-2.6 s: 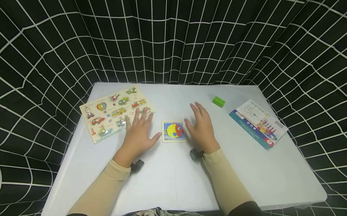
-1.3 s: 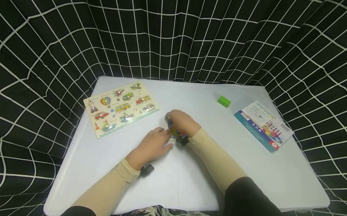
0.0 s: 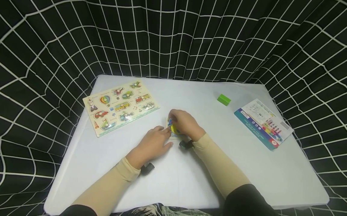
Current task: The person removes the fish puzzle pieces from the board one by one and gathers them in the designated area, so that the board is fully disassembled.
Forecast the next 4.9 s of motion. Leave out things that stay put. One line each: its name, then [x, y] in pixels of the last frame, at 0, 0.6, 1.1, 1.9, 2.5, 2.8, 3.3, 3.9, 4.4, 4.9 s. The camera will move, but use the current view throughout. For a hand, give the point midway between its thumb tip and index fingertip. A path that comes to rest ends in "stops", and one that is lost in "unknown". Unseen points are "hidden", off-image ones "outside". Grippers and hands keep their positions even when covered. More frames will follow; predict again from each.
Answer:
blue corner puzzle piece: [171, 122] [191, 118] [196, 122] hidden hidden hidden hidden [197, 123] stops
blue, yellow and red fish-back puzzle piece: [177, 122] [177, 122] [177, 122] [177, 122] [175, 121] [175, 121] [176, 122] [189, 113] [206, 122] hidden
right hand: [175, 120] [194, 115] [200, 121] [178, 122] [178, 122] [178, 120] [180, 121] [194, 112] [211, 122] [205, 120]

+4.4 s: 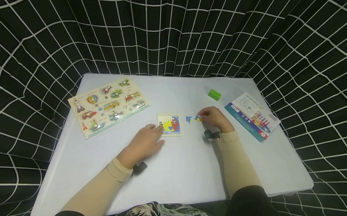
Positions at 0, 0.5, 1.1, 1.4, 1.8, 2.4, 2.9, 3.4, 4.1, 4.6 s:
blue and red fish-eye corner puzzle piece: [176, 119] [176, 119] [176, 119] [175, 121] [176, 120] [178, 120] [209, 120] stops
right hand: [203, 117] [196, 116] [177, 122] [177, 122] [180, 117] [183, 120] [212, 119] [205, 114] [165, 126] [166, 129]

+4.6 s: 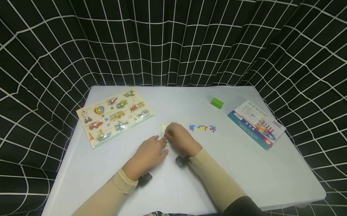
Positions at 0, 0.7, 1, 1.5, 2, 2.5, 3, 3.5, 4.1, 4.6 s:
blue and yellow fish-tail puzzle piece: [167, 134] [188, 121] [194, 136] stops
yellow fish-body puzzle piece: [173, 134] [173, 134] [173, 134] [173, 134] [173, 134] [173, 133] [174, 133] [193, 125] [204, 136] hidden
right hand: [170, 137] [191, 122] [199, 133] [200, 135] [179, 132] [178, 133] [178, 131] [199, 124] [209, 134] [183, 133]

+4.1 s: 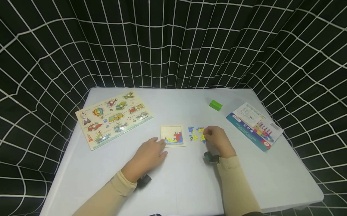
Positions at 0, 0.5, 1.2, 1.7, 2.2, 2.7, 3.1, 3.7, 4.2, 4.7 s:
red fish-mouth puzzle piece: [178, 136] [178, 136] [178, 136] [180, 135] [213, 136] [213, 140] stops
blue corner puzzle piece with yellow patch: [167, 142] [167, 142] [167, 142] [167, 142] [167, 142] [167, 142] [167, 142] [166, 141] [166, 142] [190, 136]
right hand: [208, 136] [182, 134] [181, 136] [185, 134] [217, 134] [217, 138] [176, 137] [171, 140] [171, 141] [194, 135]

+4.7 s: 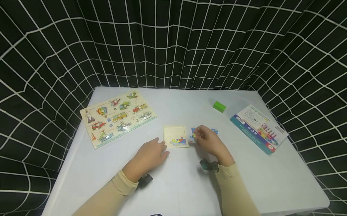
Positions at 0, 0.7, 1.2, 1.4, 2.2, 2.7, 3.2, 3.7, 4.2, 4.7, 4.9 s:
blue corner puzzle piece with yellow patch: [193, 137] [197, 148] stops
yellow and blue fish-belly puzzle piece: [176, 142] [176, 142] [176, 142] [176, 142] [176, 144] [182, 141] [208, 146] stops
right hand: [198, 137] [200, 144] [179, 142] [179, 143] [182, 144] [189, 141] [212, 145] [215, 148] [205, 142] [185, 144] [185, 144]

